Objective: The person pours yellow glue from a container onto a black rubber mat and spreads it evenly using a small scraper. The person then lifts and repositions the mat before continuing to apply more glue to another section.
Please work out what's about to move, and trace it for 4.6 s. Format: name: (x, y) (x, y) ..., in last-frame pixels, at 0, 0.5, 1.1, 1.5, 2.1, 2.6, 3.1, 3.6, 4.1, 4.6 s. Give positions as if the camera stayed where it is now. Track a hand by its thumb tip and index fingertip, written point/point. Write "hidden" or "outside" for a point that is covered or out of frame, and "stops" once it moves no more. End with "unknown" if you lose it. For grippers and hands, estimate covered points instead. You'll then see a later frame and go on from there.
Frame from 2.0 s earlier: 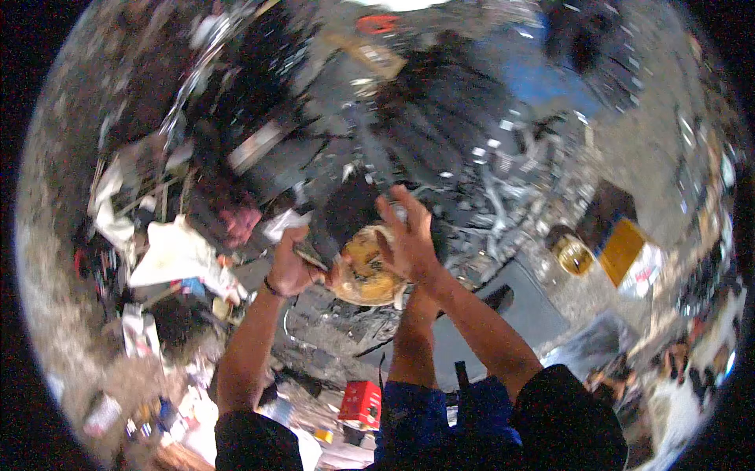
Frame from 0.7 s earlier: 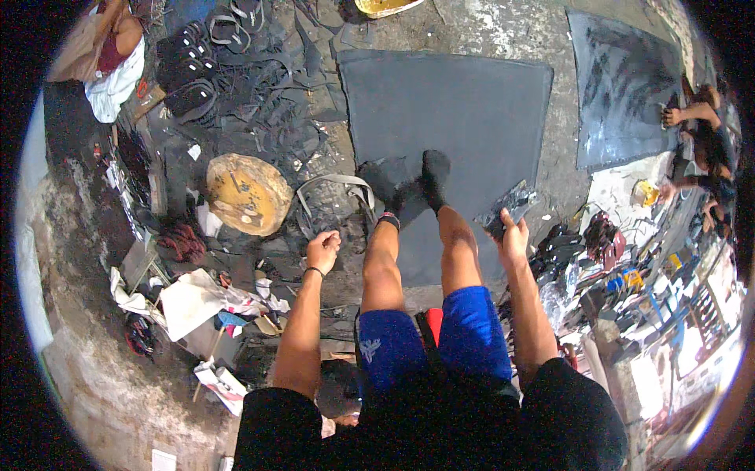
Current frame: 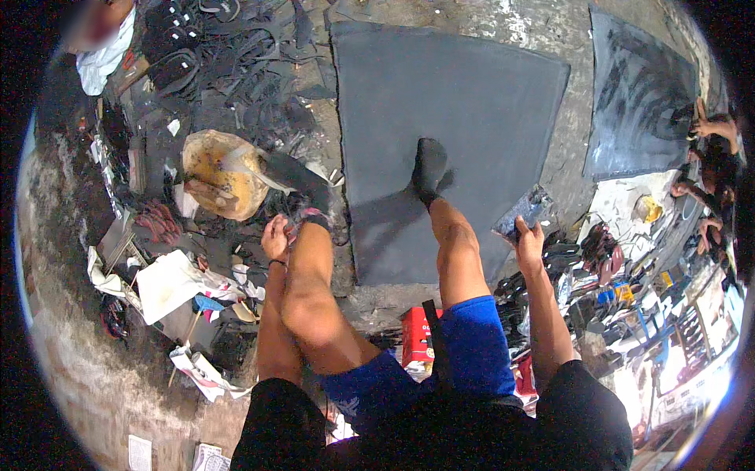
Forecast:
plastic glue container: outside outside outside outside outside outside (496, 62) (537, 144) (572, 191) (600, 221)
small black scraper: (524, 213) (506, 242) (517, 224) (510, 229) (512, 175) (508, 177) (562, 184) (525, 177) (530, 178) (544, 182)
left hand: (279, 217)/(280, 214) (300, 298)/(303, 295) (240, 336)/(245, 334) (224, 266)/(226, 258) outside/(390, 6) outside (484, 77)/(486, 35) (510, 156)/(535, 121) (528, 188)/(569, 174) (559, 187)/(592, 196)
right hand: (519, 218)/(526, 220) (500, 249)/(511, 248) (511, 226)/(510, 225) (513, 233)/(507, 234) (514, 176)/(520, 184) (508, 179)/(513, 185) (558, 187)/(568, 187) (523, 182)/(530, 178) (526, 184)/(534, 179) (541, 190)/(548, 180)

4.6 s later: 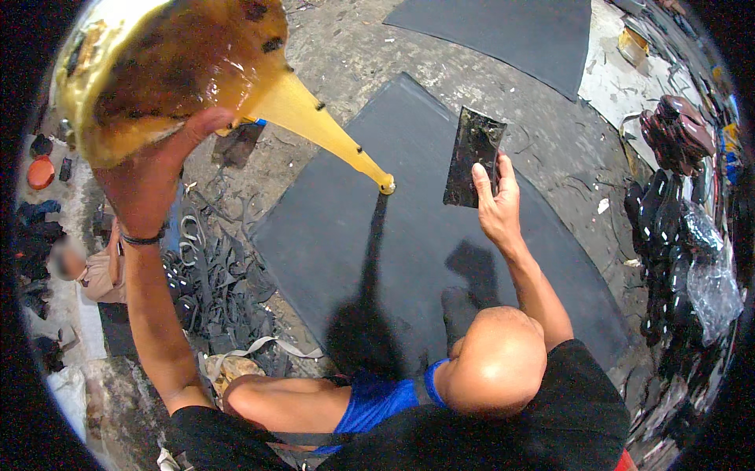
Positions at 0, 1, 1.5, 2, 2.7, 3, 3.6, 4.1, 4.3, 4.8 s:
plastic glue container: (171, 73) (261, 137) (315, 50) (522, 109) stops
small black scraper: (474, 158) (356, 160) (478, 266) (566, 207) (385, 176) (461, 209) (618, 194) (532, 217) (502, 174) (442, 109)
left hand: (216, 125)/(188, 83) (249, 141)/(259, 136) (290, 47)/(301, 48) (491, 106)/(486, 114) (411, 339)/(422, 327) (395, 339)/(399, 333) (277, 289)/(270, 273) (303, 205)/(294, 196) (306, 206)/(297, 196) (309, 209)/(299, 197)
right hand: (476, 167)/(482, 151) (392, 178)/(366, 153) (503, 264)/(491, 246) (573, 208)/(572, 202) (401, 161)/(386, 167) (480, 208)/(458, 206) (624, 200)/(626, 204) (528, 224)/(542, 220) (497, 180)/(508, 185) (433, 118)/(446, 122)

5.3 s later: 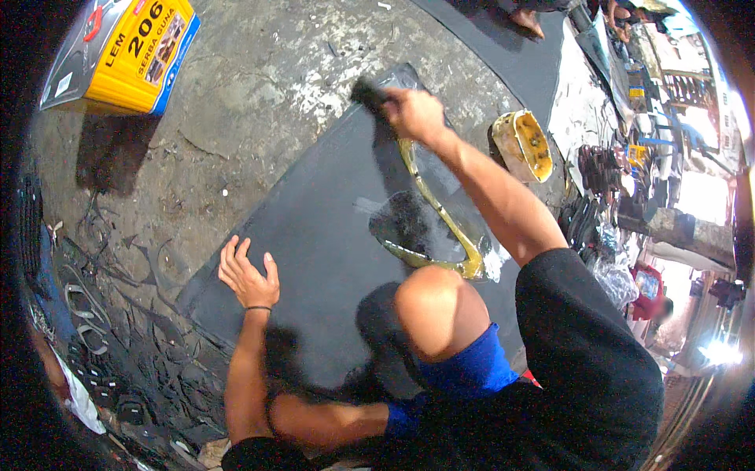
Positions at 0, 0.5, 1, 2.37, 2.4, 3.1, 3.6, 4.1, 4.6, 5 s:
small black scraper: (372, 97) (458, 231) (573, 254) (417, 183) (425, 190) (394, 138) (305, 172) (205, 280) (263, 287) (401, 171)
left hand: (265, 257)/(245, 241) (258, 255)/(238, 240) (246, 255)/(227, 237) (264, 268)/(242, 246) (263, 267)/(242, 246) (305, 337)/(288, 322) (312, 333)/(294, 318) (304, 328)/(287, 316) (204, 359)/(211, 365) (212, 404)/(202, 411)
right hand: (387, 109)/(384, 98) (477, 227)/(460, 220) (567, 266)/(573, 256) (440, 171)/(422, 160) (452, 189)/(433, 179) (392, 152)/(401, 151) (322, 185)/(318, 167) (216, 289)/(220, 276) (260, 264)/(254, 269) (422, 156)/(395, 160)

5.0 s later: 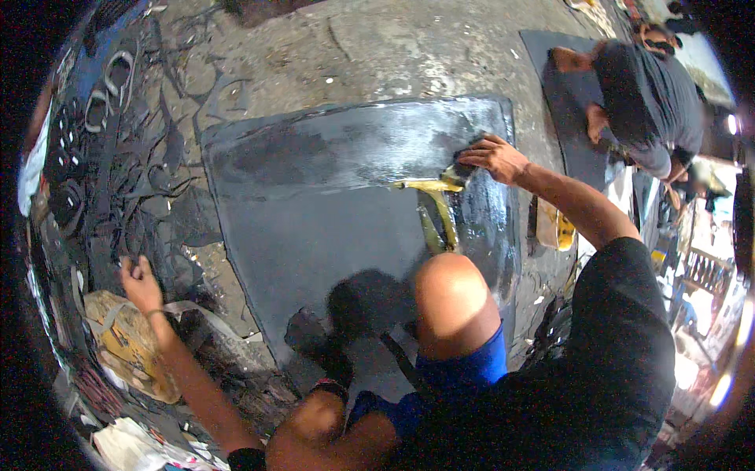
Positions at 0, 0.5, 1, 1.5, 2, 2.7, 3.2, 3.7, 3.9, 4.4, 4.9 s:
small black scraper: (460, 170) (509, 159) (345, 151) (230, 266) (334, 217) (474, 314) (433, 231) (234, 220) (264, 342) (412, 276) (469, 322)
left hand: (141, 257)/(126, 258) (267, 295)/(244, 281) (271, 307)/(247, 299) (275, 309)/(262, 303) (277, 313)/(260, 311) (258, 319)/(237, 313) (276, 319)/(255, 315) (287, 331)/(275, 319) (295, 362)/(285, 355) (293, 366)/(285, 362) (285, 364)/(271, 358)
right hand: (483, 168)/(462, 158) (515, 157)/(522, 149) (343, 169)/(356, 167) (255, 247)/(248, 244) (350, 197)/(327, 205) (492, 309)/(481, 294) (437, 237)/(440, 231) (265, 226)/(260, 219) (282, 315)/(273, 311) (430, 272)/(406, 267) (487, 329)/(478, 320)

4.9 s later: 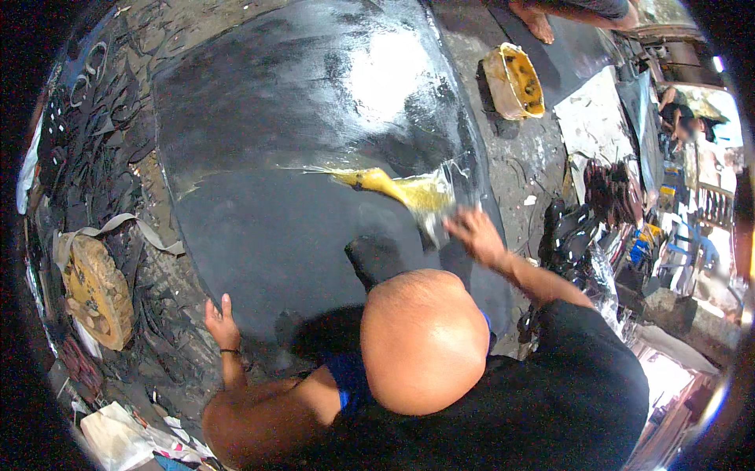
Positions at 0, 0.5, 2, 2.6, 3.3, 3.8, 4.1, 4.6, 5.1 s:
small black scraper: (439, 228) (405, 163) (439, 228) (487, 262) (270, 208) (243, 358) (264, 266) (457, 302) (480, 338)
left hand: (224, 298)/(216, 296) (242, 293)/(227, 295) (246, 332)/(238, 337) (242, 329)/(232, 331) (256, 328)/(251, 326) (277, 357)/(275, 360) (284, 369)/(281, 377) (265, 364)/(248, 374) (236, 350)/(223, 357)
right hand: (466, 238)/(449, 222) (404, 175)/(410, 170) (461, 226)/(437, 221) (492, 270)/(496, 256) (281, 224)/(284, 214) (252, 330)/(238, 329) (279, 246)/(266, 249) (477, 300)/(460, 292) (494, 346)/(489, 332)

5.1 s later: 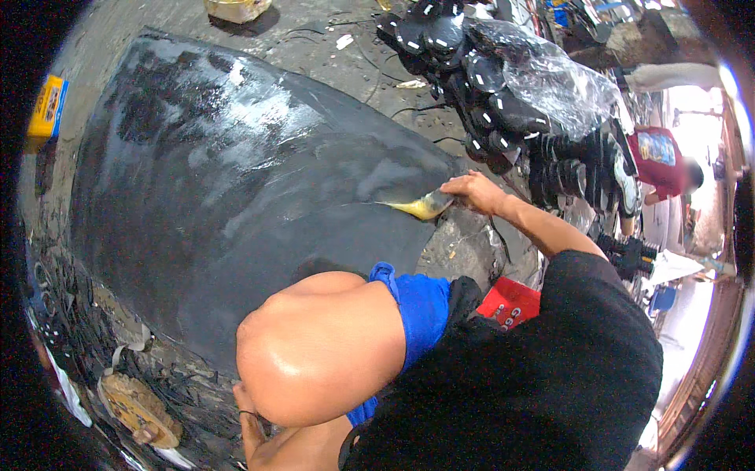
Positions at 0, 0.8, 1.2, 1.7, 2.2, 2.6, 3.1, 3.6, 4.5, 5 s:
small black scraper: (440, 201) (440, 176) (381, 128) (231, 105) (423, 174) (514, 104) (451, 191) (444, 185) (309, 72) (287, 76)
black rubber mat: (242, 188) (242, 188) (242, 188) (242, 188) (242, 188) (242, 188) (203, 209) (243, 217) (168, 180) (161, 185)
left hand: (257, 379)/(252, 391) (253, 387)/(251, 393) (266, 381)/(259, 395) (271, 379)/(263, 396) (265, 377)/(260, 393) (262, 376)/(260, 392) (295, 380)/(292, 391) (317, 401)/(308, 405) (192, 326)/(194, 337) (212, 336)/(207, 347)
right hand: (464, 198)/(442, 188) (435, 189)/(442, 189) (380, 139)/(390, 139) (249, 92)/(243, 90) (451, 171)/(428, 160) (510, 124)/(513, 114) (451, 183)/(455, 186) (448, 185)/(459, 181) (314, 74)/(330, 62) (289, 76)/(298, 70)

